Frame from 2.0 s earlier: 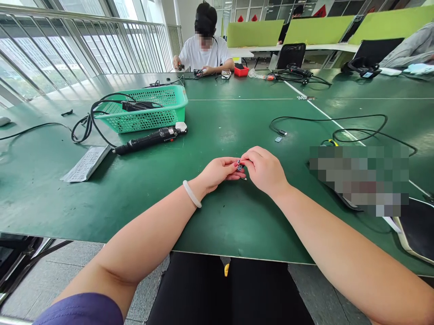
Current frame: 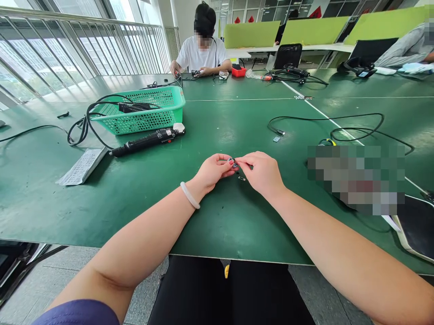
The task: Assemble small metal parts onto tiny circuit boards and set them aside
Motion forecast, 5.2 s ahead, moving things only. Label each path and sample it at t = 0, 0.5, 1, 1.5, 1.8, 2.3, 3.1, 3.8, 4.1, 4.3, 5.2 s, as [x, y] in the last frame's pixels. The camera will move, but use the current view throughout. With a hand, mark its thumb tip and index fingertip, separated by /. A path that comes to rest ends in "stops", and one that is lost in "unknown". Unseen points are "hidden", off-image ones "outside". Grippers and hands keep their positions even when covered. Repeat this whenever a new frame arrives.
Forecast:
small silver metal clip: [242, 179] [242, 179] [242, 179] [242, 179] [242, 179] [242, 179] [242, 179] [242, 179] [240, 177] [242, 175] [239, 168]
left hand: [232, 163]/[231, 160] [231, 162]/[233, 159] [228, 161]/[232, 159] [228, 163]/[227, 160] [233, 165]/[229, 161] [235, 165]/[231, 162] [236, 171]/[229, 163] [236, 169]/[229, 163] [235, 172]/[230, 164] [236, 175]/[231, 165] [241, 177]/[234, 166]
right hand: [240, 162]/[233, 163] [239, 163]/[229, 166] [240, 164]/[230, 159] [239, 169]/[237, 173] [239, 161]/[239, 162] [235, 164]/[237, 165] [244, 176]/[241, 177] [244, 170]/[238, 174] [243, 174]/[242, 178] [246, 171]/[244, 176] [243, 165]/[239, 169]

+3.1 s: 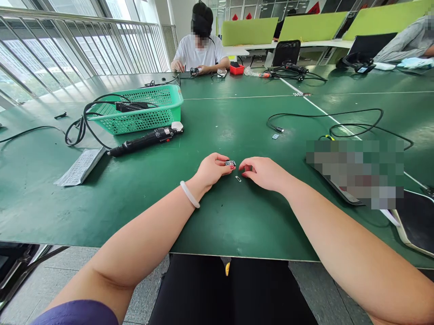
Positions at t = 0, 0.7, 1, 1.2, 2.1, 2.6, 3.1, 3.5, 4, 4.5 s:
small silver metal clip: [238, 179] [238, 179] [239, 174] [241, 172] [238, 164] hidden hidden hidden hidden hidden
right hand: [243, 173]/[240, 175] [244, 167]/[237, 172] [242, 171]/[241, 176] [245, 168]/[244, 173] [242, 162]/[238, 167] [241, 165]/[235, 166] stops

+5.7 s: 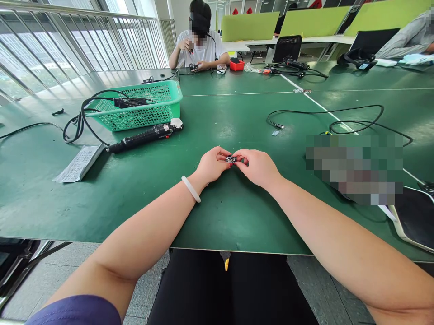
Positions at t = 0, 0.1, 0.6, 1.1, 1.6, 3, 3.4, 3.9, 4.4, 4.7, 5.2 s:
tiny circuit board: [231, 159] [231, 159] [234, 159] [189, 160] [134, 180] hidden hidden hidden hidden hidden hidden
tiny circuit board: hidden hidden hidden hidden hidden [121, 173] [169, 167] [222, 161] [224, 157] [231, 159] [233, 158]
left hand: [231, 166]/[230, 157] [231, 165]/[230, 157] [234, 154]/[233, 155] [191, 162]/[192, 157] [134, 181]/[136, 179] [132, 176]/[131, 173] [194, 161]/[198, 160] [220, 151]/[226, 148] [226, 158]/[231, 152] [232, 160]/[235, 154] [241, 167]/[243, 153]
right hand: [238, 163]/[231, 160] [237, 163]/[231, 160] [233, 161]/[234, 162] [236, 155]/[236, 156] [241, 154]/[236, 155] [242, 154]/[237, 157] [242, 154]/[237, 157] [240, 162]/[235, 161] [244, 155]/[236, 156] [238, 151]/[238, 154] [233, 156]/[240, 159]

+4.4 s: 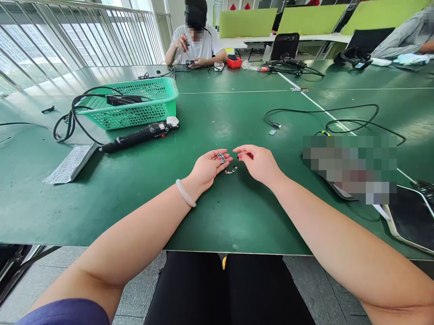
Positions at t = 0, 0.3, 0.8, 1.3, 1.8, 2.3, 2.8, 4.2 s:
tiny circuit board: [221, 157] [227, 159] [230, 158] [232, 159] [229, 160] [228, 158] [226, 158] [230, 165]
left hand: [222, 158]/[227, 152] [228, 160]/[232, 154] [237, 167]/[240, 153] [237, 168]/[240, 152] [236, 167]/[239, 153] [232, 168]/[234, 153] [232, 163]/[234, 154] [232, 174]/[241, 162]
right hand: [241, 155]/[233, 156] [235, 151]/[235, 154] [229, 156]/[237, 159] [230, 156]/[238, 160] [227, 159]/[235, 161] [230, 158]/[230, 161] [233, 155]/[232, 160] [236, 158]/[232, 165]

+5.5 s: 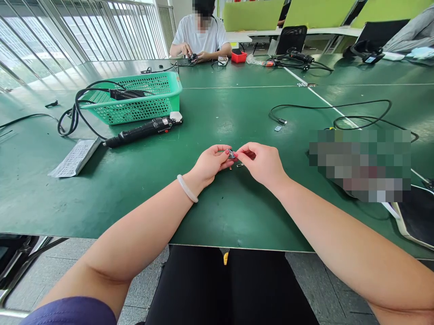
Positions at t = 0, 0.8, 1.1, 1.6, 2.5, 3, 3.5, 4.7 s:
small copper metal part: [231, 168] [231, 168] [231, 168] [231, 168] [236, 155] hidden hidden hidden
right hand: [238, 154]/[237, 158] [239, 150]/[240, 161] [239, 150]/[241, 161] [241, 152]/[240, 153] [242, 154]/[234, 157] [241, 155]/[233, 158] [243, 154]/[234, 155] [245, 161]/[241, 169]

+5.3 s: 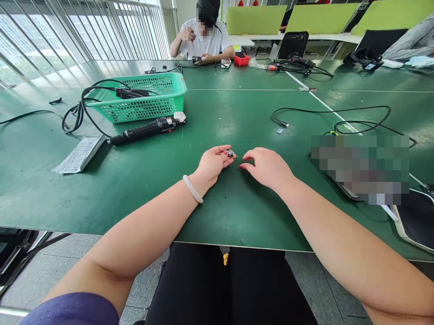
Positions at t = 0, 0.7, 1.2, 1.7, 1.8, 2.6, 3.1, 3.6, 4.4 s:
tiny circuit board: [230, 153] [234, 158] [237, 159] [237, 159] [238, 158] [236, 160] [237, 159] [237, 158] [235, 155]
left hand: [227, 153]/[232, 147] [232, 159]/[238, 152] [237, 162]/[242, 156] [237, 162]/[242, 155] [237, 162]/[241, 155] [238, 162]/[242, 155] [238, 162]/[241, 154] [236, 161]/[240, 153] [236, 160]/[240, 150]
right hand: [243, 165]/[243, 163] [252, 158]/[248, 162] [244, 157]/[240, 161] [246, 156]/[240, 160] [248, 154]/[242, 158] [242, 158]/[241, 162] [245, 155]/[240, 158] [241, 162]/[239, 157] [238, 158]/[236, 156]

